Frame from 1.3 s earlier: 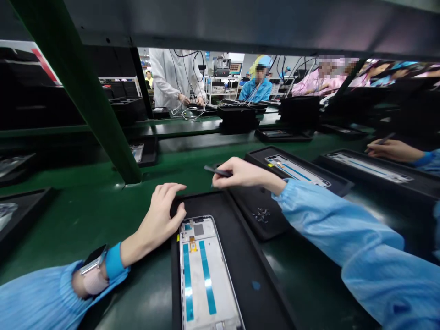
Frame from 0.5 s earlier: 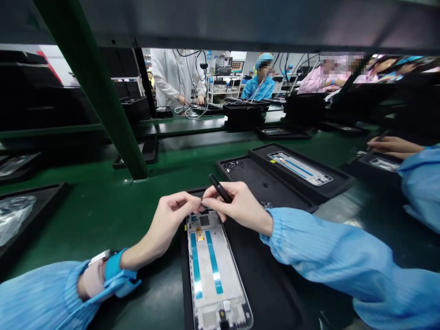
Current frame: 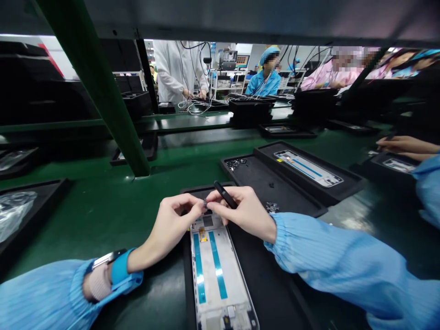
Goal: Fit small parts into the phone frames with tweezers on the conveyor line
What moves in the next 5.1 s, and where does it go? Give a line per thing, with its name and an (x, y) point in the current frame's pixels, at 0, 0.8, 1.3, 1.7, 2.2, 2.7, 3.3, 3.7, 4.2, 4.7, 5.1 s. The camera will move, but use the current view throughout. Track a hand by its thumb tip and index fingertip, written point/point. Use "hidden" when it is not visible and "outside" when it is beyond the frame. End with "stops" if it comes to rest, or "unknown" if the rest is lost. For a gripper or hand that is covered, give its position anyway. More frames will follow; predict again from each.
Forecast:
black tweezers: (225, 194) (213, 193) (212, 203) (211, 208) (208, 217) (205, 194) (231, 181) (212, 189) (211, 194) stops
left hand: (204, 205)/(207, 212) (191, 223)/(199, 203) (194, 226)/(201, 225) (194, 225)/(200, 227) (194, 226)/(203, 224) (198, 226)/(205, 226) (193, 226)/(202, 227) (194, 224)/(200, 227) (195, 226)/(201, 229) (195, 226)/(200, 229) (194, 224)/(201, 225)
right hand: (209, 204)/(206, 206) (206, 210)/(205, 212) (210, 216)/(207, 218) (208, 216)/(206, 219) (208, 220)/(204, 221) (208, 215)/(205, 217) (218, 169)/(215, 195) (199, 203)/(203, 200) (202, 207)/(203, 208) (201, 210)/(203, 214) (201, 202)/(204, 206)

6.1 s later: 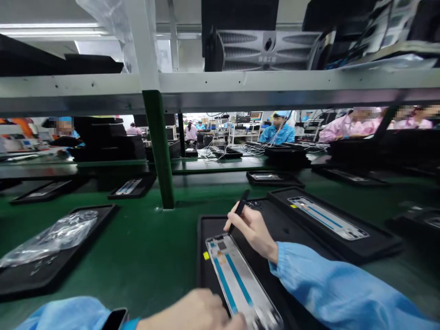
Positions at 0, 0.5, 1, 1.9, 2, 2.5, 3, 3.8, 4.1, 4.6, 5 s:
black tweezers: (239, 211) (347, 141) (294, 175) (253, 201) (272, 261) (257, 223) (249, 204) (236, 215) (227, 236) (228, 244) (223, 247)
black tray with phone frame: (239, 275) (201, 188) (193, 184) stops
black tray with phone frame: (272, 178) (272, 178) (271, 177) (229, 185) (222, 210) (243, 295) stops
left hand: outside (198, 205)/(201, 197) (210, 207)/(209, 199) (204, 205)/(206, 202) (195, 206)/(198, 205) (201, 224)/(202, 225) (211, 223)/(212, 223) (211, 238)/(212, 233) (211, 247)/(212, 252) stops
right hand: (229, 214)/(232, 224) (332, 140)/(317, 155) (245, 177)/(247, 174) (253, 199)/(251, 196) (264, 236)/(257, 235) (270, 229)/(261, 227) (247, 209)/(244, 210) (227, 223)/(226, 224) (213, 244)/(214, 247) (218, 245)/(214, 244) (220, 248)/(214, 246)

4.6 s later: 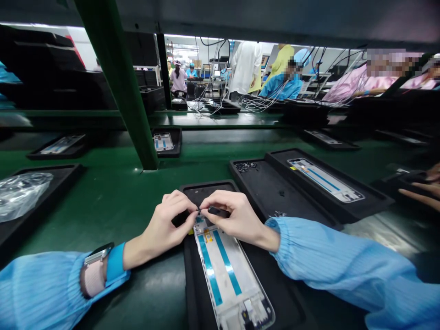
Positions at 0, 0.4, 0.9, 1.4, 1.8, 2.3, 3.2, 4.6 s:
black tweezers: (218, 211) (212, 214) (212, 201) (207, 209) (210, 195) (210, 192) (212, 190) (213, 187)
right hand: (206, 212)/(201, 211) (208, 214)/(202, 213) (208, 209)/(206, 212) (206, 214)/(204, 213) (205, 211)/(204, 212) (205, 210)/(202, 210) (202, 199)/(205, 198) (201, 197)/(205, 200)

